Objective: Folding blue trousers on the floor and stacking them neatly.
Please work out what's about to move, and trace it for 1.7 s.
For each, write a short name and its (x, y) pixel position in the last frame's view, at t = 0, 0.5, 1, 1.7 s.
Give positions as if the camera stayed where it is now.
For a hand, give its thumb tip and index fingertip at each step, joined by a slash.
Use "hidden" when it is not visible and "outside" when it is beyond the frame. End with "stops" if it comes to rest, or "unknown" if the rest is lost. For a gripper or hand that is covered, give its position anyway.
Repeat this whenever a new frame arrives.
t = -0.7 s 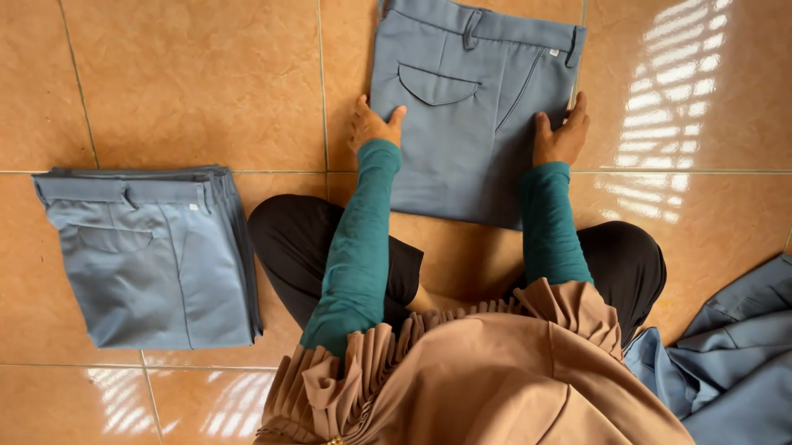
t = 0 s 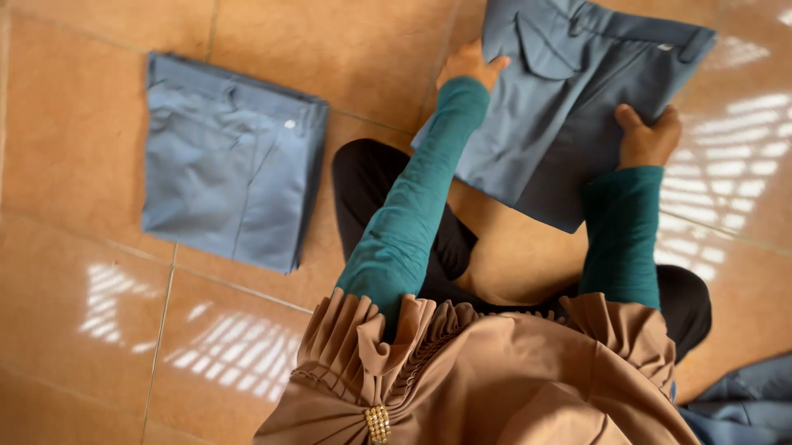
folded blue trousers: (567, 105) (283, 115) (239, 168) (232, 163)
left hand: (503, 59)/(486, 49) (213, 80)/(179, 90) (184, 158)/(158, 154) (218, 144)/(176, 131)
right hand: (618, 107)/(634, 100) (331, 108)/(347, 76) (277, 180)/(295, 165) (302, 139)/(319, 102)

